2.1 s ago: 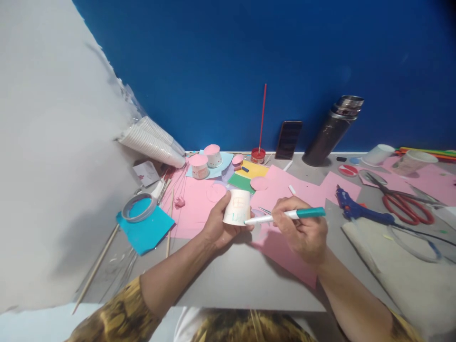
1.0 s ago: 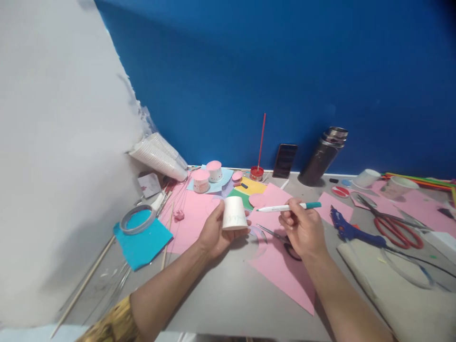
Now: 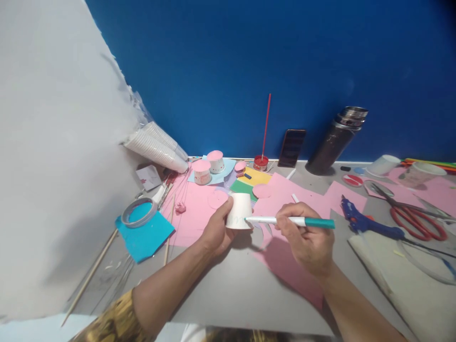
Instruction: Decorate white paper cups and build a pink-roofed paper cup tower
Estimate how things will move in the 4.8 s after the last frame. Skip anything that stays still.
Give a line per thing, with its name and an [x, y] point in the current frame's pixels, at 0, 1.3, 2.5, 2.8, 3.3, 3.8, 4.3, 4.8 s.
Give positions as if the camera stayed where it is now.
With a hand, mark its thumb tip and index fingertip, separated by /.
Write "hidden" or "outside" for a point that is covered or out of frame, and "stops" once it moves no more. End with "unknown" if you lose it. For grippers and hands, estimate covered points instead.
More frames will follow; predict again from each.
white marker with teal cap: [290, 221] [296, 217] [287, 222] [290, 225] [288, 224] [284, 227] [283, 226] [294, 206]
left hand: [232, 197]/[246, 201] [233, 198]/[244, 202] [243, 201]/[246, 204] [235, 198]/[244, 201] [240, 199]/[245, 203] [245, 201]/[245, 204] [246, 202]/[243, 204] [235, 199]/[244, 200]
right hand: [279, 217]/[279, 225] [285, 211]/[284, 221] [280, 216]/[280, 226] [279, 217]/[279, 226] [278, 218]/[277, 226] [274, 221]/[275, 231] [270, 223]/[271, 233] [289, 200]/[289, 209]

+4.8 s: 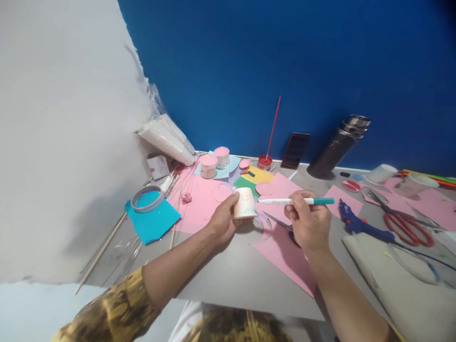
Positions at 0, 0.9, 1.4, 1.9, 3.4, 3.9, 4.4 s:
white paper cup: [244, 203] [245, 204] [247, 205] [243, 204] [244, 208] [243, 206] [254, 218]
white marker with teal cap: [296, 201] [315, 207] [325, 214] [320, 215] [294, 233] [327, 220] [335, 243]
left hand: [239, 193]/[247, 195] [239, 191]/[250, 193] [239, 191]/[252, 193] [235, 189]/[254, 195] [238, 191]/[257, 199] [234, 189]/[256, 196] [255, 208]/[264, 212]
right hand: [291, 196]/[291, 204] [309, 217]/[305, 200] [320, 223]/[315, 207] [315, 222]/[311, 207] [290, 232]/[283, 229] [321, 225]/[314, 217] [329, 218]/[324, 219]

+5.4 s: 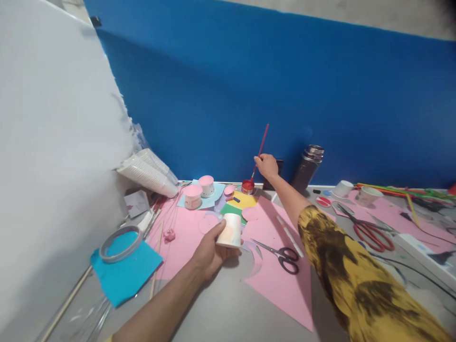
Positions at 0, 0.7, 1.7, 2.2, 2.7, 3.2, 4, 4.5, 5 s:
long red paintbrush: [259, 153] [293, 215] [295, 213] [297, 212] [300, 213] [301, 210] [303, 209] stops
right hand: [252, 158]/[255, 159] [282, 211]/[279, 216] [276, 215]/[274, 220] stops

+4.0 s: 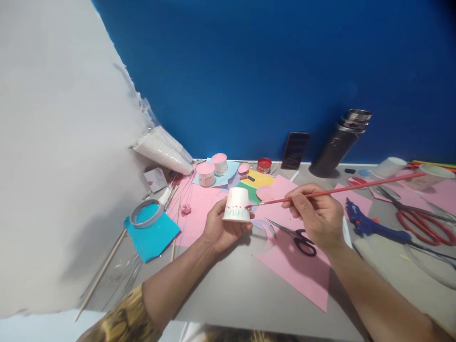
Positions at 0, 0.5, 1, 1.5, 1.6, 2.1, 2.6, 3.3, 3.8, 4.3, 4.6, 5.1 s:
white paper cup: [237, 205] [235, 204] [234, 203] [237, 206] [237, 209] [248, 215] [244, 211] [246, 214] [245, 215] [244, 216] [244, 217] [246, 222]
long red paintbrush: [335, 190] [339, 190] [332, 189] [342, 183] [341, 186] [335, 187] [328, 188] [325, 193] [324, 194] [333, 191] [331, 192] [323, 195]
left hand: [231, 197]/[247, 197] [232, 198]/[245, 198] [231, 198]/[244, 197] [226, 192]/[240, 194] [230, 194]/[239, 196] [249, 216]/[251, 204] [244, 205]/[236, 188] [244, 204]/[238, 189] [242, 206]/[238, 189] [236, 209]/[239, 189] [234, 211]/[240, 189] [234, 216]/[242, 192]
right hand: [294, 193]/[290, 201] [295, 193]/[290, 201] [294, 192]/[289, 199] [315, 180]/[310, 187] [314, 182]/[310, 189] [312, 184]/[308, 192] [308, 186]/[305, 193] [301, 194]/[296, 202] [302, 194]/[297, 201] [310, 192]/[303, 200] [311, 193]/[305, 200] [303, 197]/[297, 205]

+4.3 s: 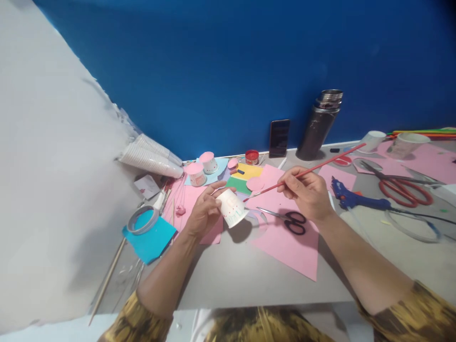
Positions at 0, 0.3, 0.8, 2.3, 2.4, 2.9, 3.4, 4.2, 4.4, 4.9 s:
white paper cup: [232, 208] [232, 209] [233, 213] [233, 211] [233, 211] [233, 206] [216, 179] [256, 193] [253, 194] [243, 195]
long red paintbrush: [305, 172] [303, 173] [297, 177] [312, 175] [309, 177] [315, 173] [314, 167] [318, 202] [314, 201] [295, 207]
left hand: [223, 202]/[225, 184] [220, 205]/[225, 184] [220, 210]/[227, 186] [226, 204]/[228, 188] [227, 204]/[228, 188] [225, 201]/[225, 186] [210, 199]/[205, 178] [238, 219]/[255, 213] [234, 218]/[253, 213] [239, 209]/[228, 189]
right hand: [284, 176]/[282, 184] [285, 176]/[283, 184] [279, 181]/[277, 190] [276, 187]/[275, 195] [273, 190]/[273, 198] [287, 177]/[286, 183] [295, 166]/[292, 173] [280, 178]/[277, 177] [276, 181]/[274, 179] [263, 194]/[267, 193]

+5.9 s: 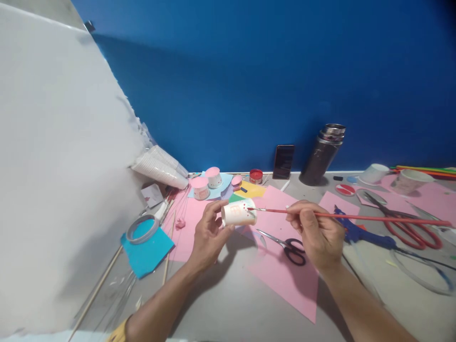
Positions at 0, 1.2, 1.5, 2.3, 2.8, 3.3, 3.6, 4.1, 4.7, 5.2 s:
white paper cup: [239, 213] [243, 214] [244, 215] [241, 211] [222, 199] [227, 205] [223, 203] [216, 198] [221, 200] [243, 210]
long red paintbrush: [346, 217] [345, 213] [351, 212] [350, 207] [336, 195] [315, 129] [276, 137] [262, 147] stops
left hand: [233, 223]/[229, 203] [230, 227]/[235, 212] [229, 227]/[238, 216] [226, 227]/[237, 220] [212, 204]/[213, 203] [222, 208]/[217, 202] [216, 204]/[215, 202] [202, 199]/[211, 199] [210, 199]/[215, 202] [245, 196]/[232, 197]
right hand: [303, 210]/[287, 216] [304, 206]/[289, 215] [308, 205]/[293, 211] [311, 196]/[300, 198] [291, 185]/[285, 185] [303, 139]/[301, 148] [265, 145]/[267, 144] [253, 156]/[257, 156] [257, 215]/[261, 226] [261, 210]/[261, 204]

